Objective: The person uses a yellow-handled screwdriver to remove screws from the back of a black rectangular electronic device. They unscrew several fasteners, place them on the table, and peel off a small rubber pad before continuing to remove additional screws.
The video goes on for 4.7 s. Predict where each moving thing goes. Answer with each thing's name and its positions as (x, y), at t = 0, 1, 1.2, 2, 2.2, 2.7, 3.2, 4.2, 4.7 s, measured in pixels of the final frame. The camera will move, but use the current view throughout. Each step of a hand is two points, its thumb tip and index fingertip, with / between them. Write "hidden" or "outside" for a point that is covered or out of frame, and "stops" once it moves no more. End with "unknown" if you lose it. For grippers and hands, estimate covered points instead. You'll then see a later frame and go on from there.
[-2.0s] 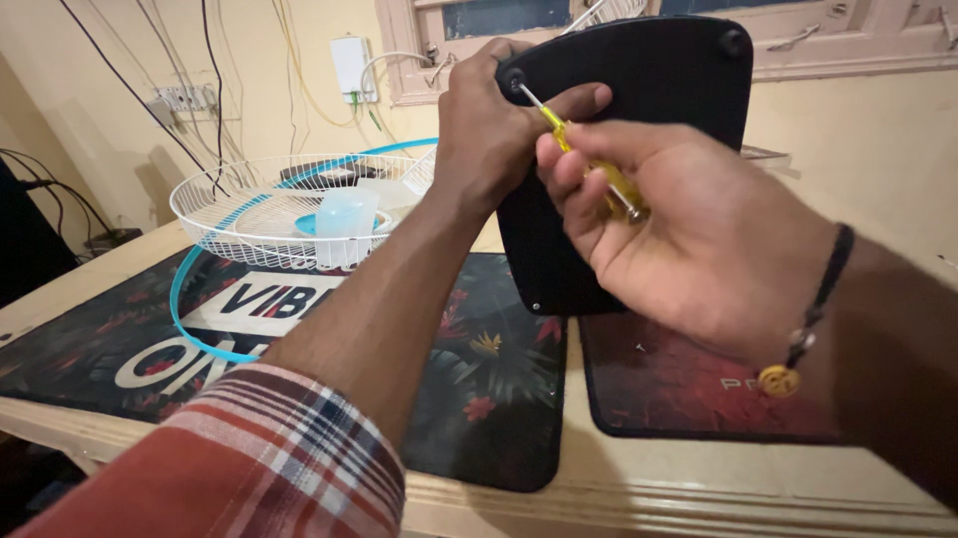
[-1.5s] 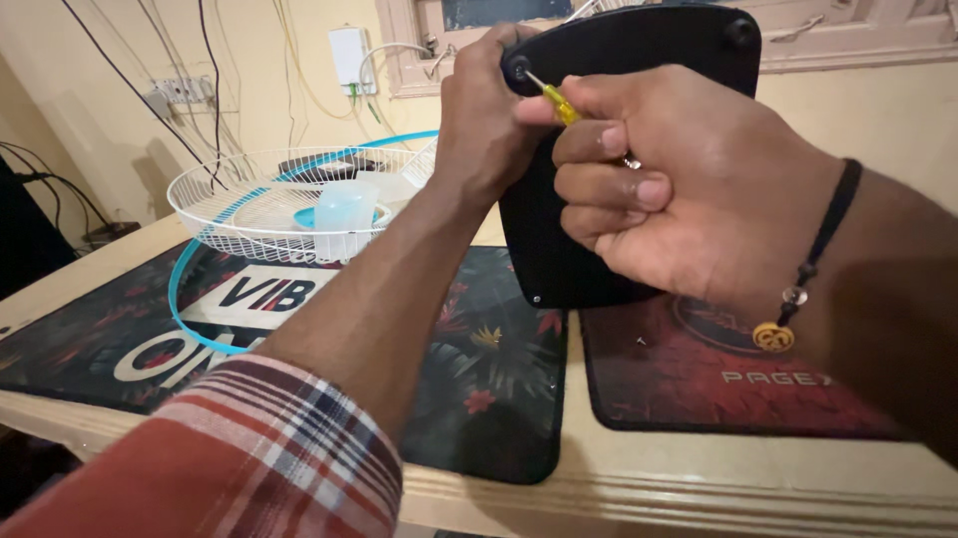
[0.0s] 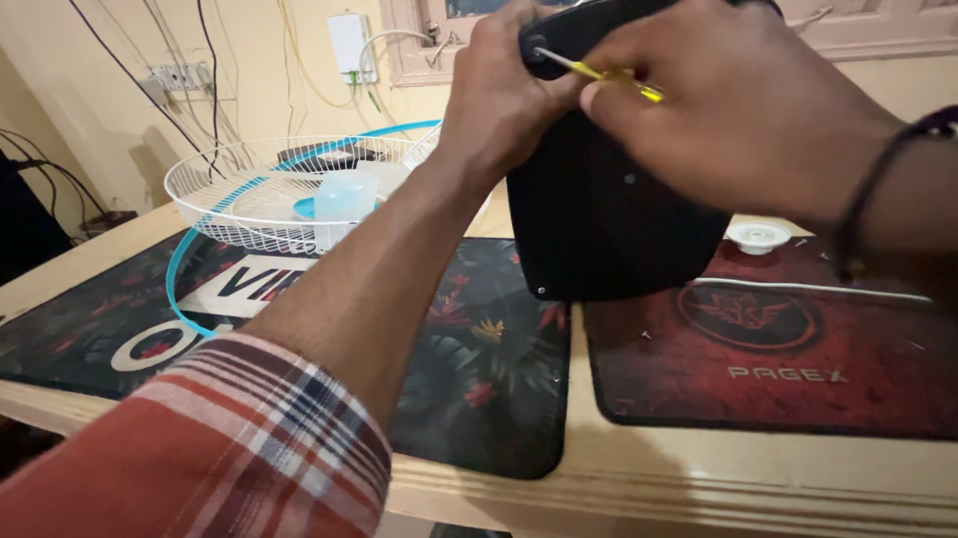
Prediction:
yellow-handled screwdriver: (602, 76) (594, 81) (591, 80) (579, 62) (576, 59) (599, 69) (624, 116) (611, 108) (606, 108)
black rectangular fan base: (614, 167) (582, 172) (573, 171) (607, 161) (617, 153) (603, 160) (593, 164) (592, 156) (584, 157)
left hand: (594, 74)/(561, 25) (597, 79)/(562, 22) (594, 75)/(560, 30) (611, 76)/(554, 26) (613, 69)/(560, 18) (600, 69)/(561, 20) (567, 59)/(566, 4) stops
right hand: (587, 91)/(581, 76) (624, 58)/(551, 71) (614, 59)/(568, 79) (597, 60)/(577, 100) (593, 73)/(595, 106) (596, 84)/(597, 74) (621, 106)/(599, 138) (620, 88)/(570, 121) (614, 89)/(567, 120)

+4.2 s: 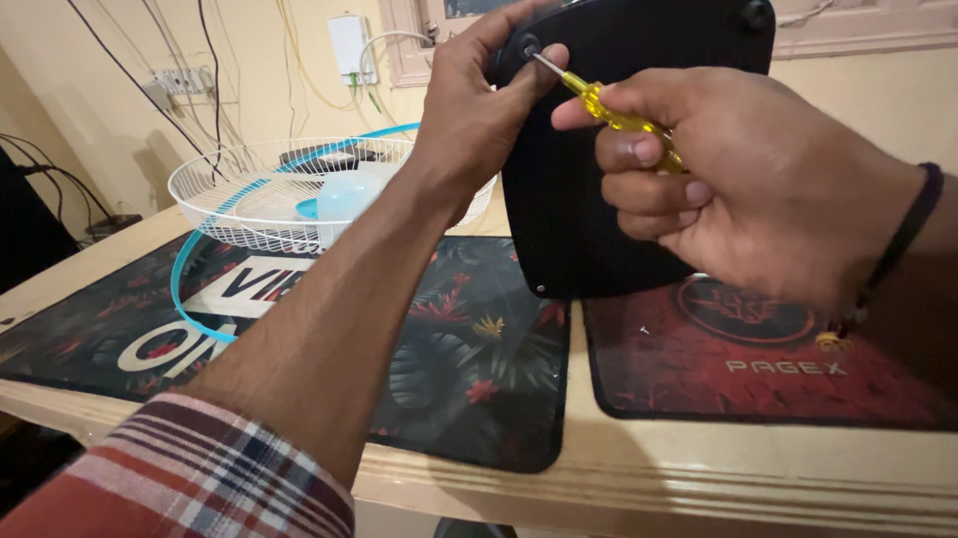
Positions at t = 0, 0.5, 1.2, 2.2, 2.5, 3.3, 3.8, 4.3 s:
yellow-handled screwdriver: (606, 111) (601, 111) (582, 81) (614, 111) (604, 107) (600, 116) (588, 107) (582, 95)
right hand: (614, 91)/(566, 125) (608, 92)/(562, 123) (590, 81)/(584, 116) (625, 95)/(578, 125) (614, 94)/(568, 120) (611, 98)/(562, 131) stops

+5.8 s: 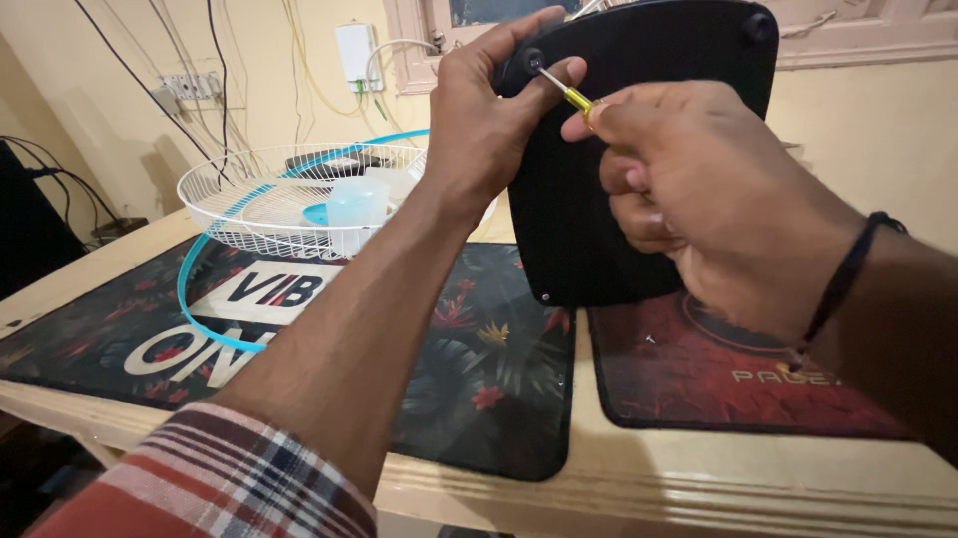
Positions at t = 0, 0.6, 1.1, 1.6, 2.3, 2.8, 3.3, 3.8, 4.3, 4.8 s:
yellow-handled screwdriver: (585, 106) (583, 76) (586, 79) (627, 130) (600, 126) (602, 125) (601, 123) (600, 118) (586, 82) (596, 85)
black rectangular fan base: (591, 164) (617, 164) (602, 168) (604, 162) (580, 162) (581, 162) (579, 161) (583, 163) (591, 169) (618, 156)
left hand: (582, 69)/(559, 14) (579, 98)/(558, 19) (574, 85)/(564, 15) (551, 87)/(552, 6) (559, 82)/(558, 10) (558, 83)/(551, 13) (559, 82)/(555, 11) (560, 84)/(553, 15) (558, 93)/(551, 13) (555, 99)/(546, 10)
right hand: (607, 105)/(570, 142) (595, 89)/(589, 113) (618, 110)/(612, 84) (635, 106)/(579, 148) (611, 101)/(562, 132) (615, 100)/(562, 128) (615, 100)/(558, 129) (610, 95)/(567, 131) (590, 86)/(585, 72) (614, 99)/(591, 110)

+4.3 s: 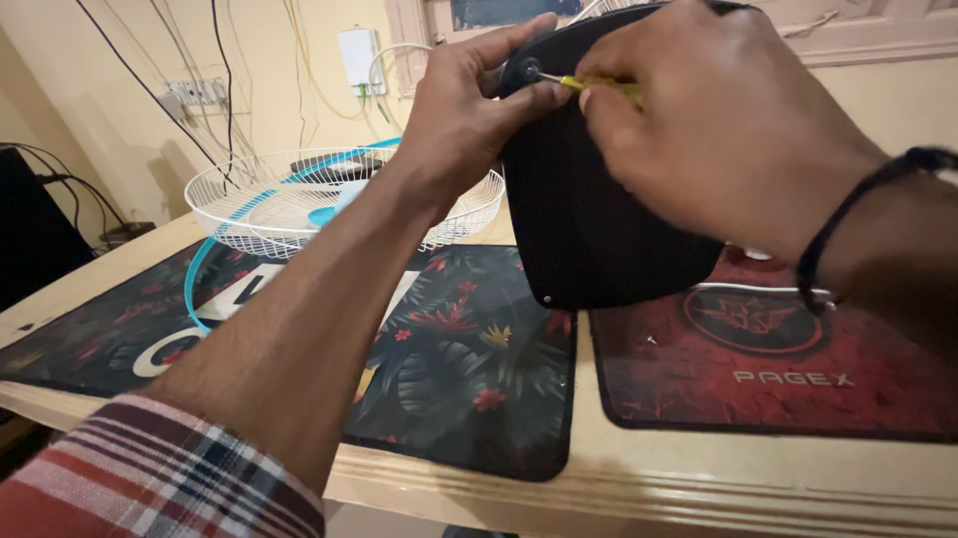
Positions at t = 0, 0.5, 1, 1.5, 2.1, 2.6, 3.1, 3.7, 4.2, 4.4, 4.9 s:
yellow-handled screwdriver: (590, 87) (600, 89) (613, 123) (608, 127) (601, 124) (576, 94) (609, 91) (613, 107) (613, 112) stops
black rectangular fan base: (596, 172) (622, 158) (603, 162) (597, 164) (593, 167) (594, 174) (615, 164) stops
left hand: (562, 97)/(555, 18) (559, 103)/(549, 16) (554, 89)/(547, 21) (562, 87)/(555, 18) (565, 85)/(557, 18) (559, 94)/(560, 16) (560, 96)/(559, 16) (545, 90)/(543, 20) stops
right hand: (594, 91)/(588, 77) (617, 103)/(595, 114) (618, 111)/(577, 146) (614, 112)/(571, 144) (606, 101)/(567, 138) (587, 100)/(585, 111) (613, 112)/(605, 73) (632, 124)/(645, 146) (642, 114)/(607, 153) (646, 104)/(604, 147) (639, 114)/(605, 152)

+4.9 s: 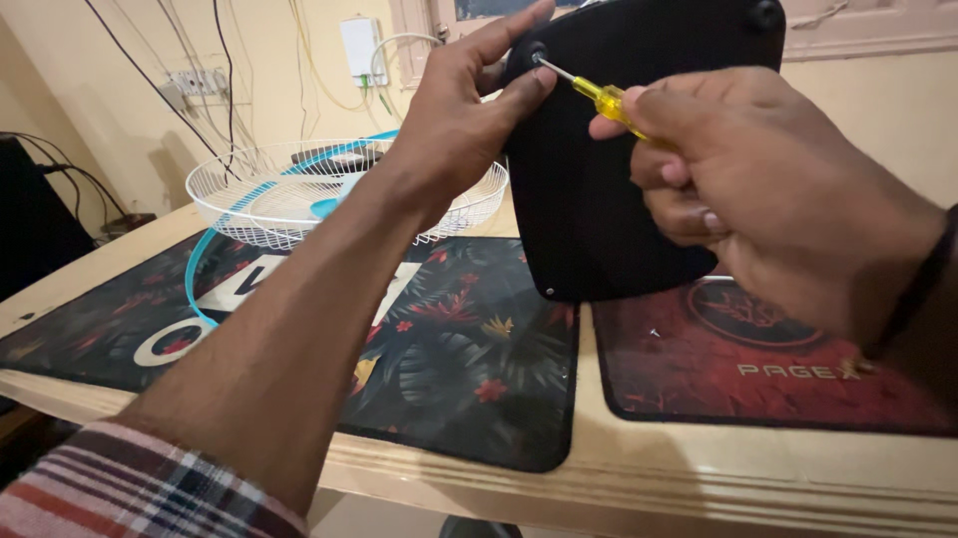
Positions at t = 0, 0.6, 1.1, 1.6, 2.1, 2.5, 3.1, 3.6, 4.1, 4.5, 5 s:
yellow-handled screwdriver: (612, 103) (608, 105) (607, 105) (595, 93) (619, 95) (629, 105) (616, 101) (606, 93) (609, 83) (659, 91) (622, 108)
black rectangular fan base: (617, 154) (606, 161) (605, 161) (593, 167) (609, 160) (612, 158) (600, 161) (613, 157) (602, 167) (634, 153) (607, 158)
right hand: (643, 103)/(608, 143) (625, 116)/(626, 132) (622, 117)/(627, 142) (602, 106)/(593, 74) (607, 117)/(595, 61) (656, 83)/(589, 120) (650, 83)/(579, 100) (626, 83)/(598, 116) (600, 103)/(611, 78) (668, 44)/(614, 115) (642, 78)/(588, 121)

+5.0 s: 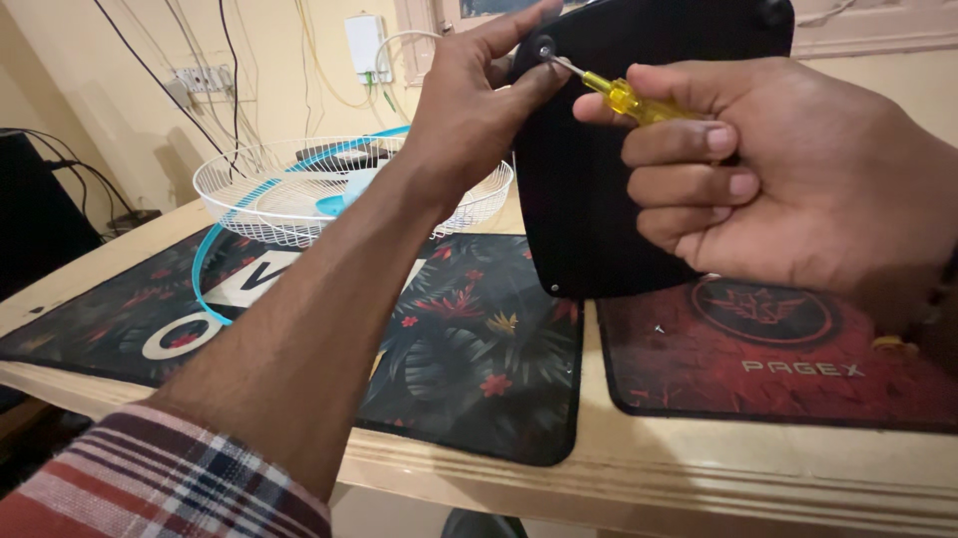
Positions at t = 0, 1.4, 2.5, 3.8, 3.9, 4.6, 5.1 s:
yellow-handled screwdriver: (629, 102) (621, 105) (613, 93) (637, 93) (631, 97) (609, 88) (619, 67)
right hand: (648, 72)/(594, 115) (647, 85)/(593, 111) (620, 78)/(599, 108) (648, 68)/(592, 99) (645, 73)/(595, 106) (624, 68)/(610, 90) (601, 79)/(600, 58)

